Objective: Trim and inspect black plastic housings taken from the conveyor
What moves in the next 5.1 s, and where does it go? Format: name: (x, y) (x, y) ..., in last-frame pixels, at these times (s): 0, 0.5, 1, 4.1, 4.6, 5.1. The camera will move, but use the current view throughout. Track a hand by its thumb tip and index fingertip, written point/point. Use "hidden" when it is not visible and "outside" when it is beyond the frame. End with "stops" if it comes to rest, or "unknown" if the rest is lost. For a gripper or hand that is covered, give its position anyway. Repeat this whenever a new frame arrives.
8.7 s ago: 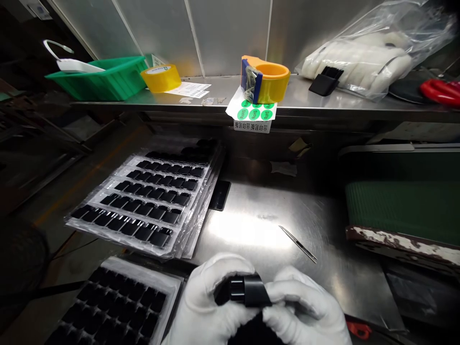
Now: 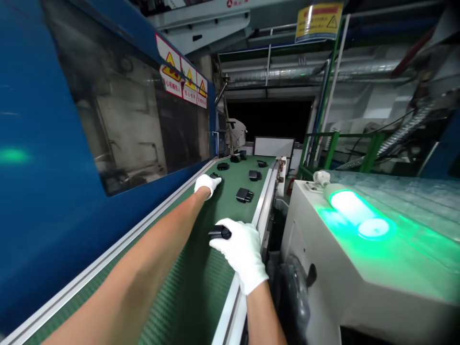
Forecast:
black plastic housing: (221, 233) (232, 247) hidden hidden hidden hidden
right hand: (213, 243)/(217, 229) (218, 253)/(226, 237) unknown

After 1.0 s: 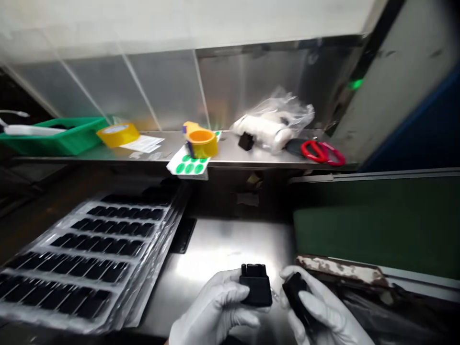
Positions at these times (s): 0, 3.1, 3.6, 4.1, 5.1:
black plastic housing: (255, 286) hidden (181, 309) (178, 326) outside
black plastic housing: hidden (243, 306) (234, 312) stops
slim metal trimming knife: hidden (249, 278) (249, 278) (249, 277) outside

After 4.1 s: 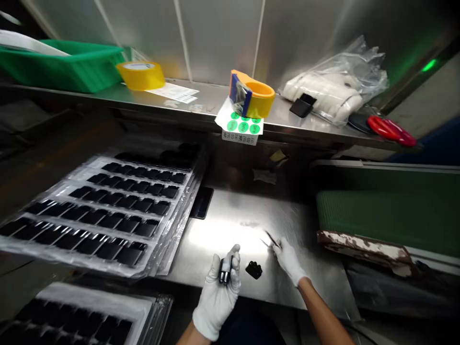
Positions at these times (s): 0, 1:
black plastic housing: (225, 273) outside
slim metal trimming knife: (274, 241) outside
left hand: (227, 255)/(234, 252) outside
right hand: (271, 240)/(272, 244) outside/(326, 330)

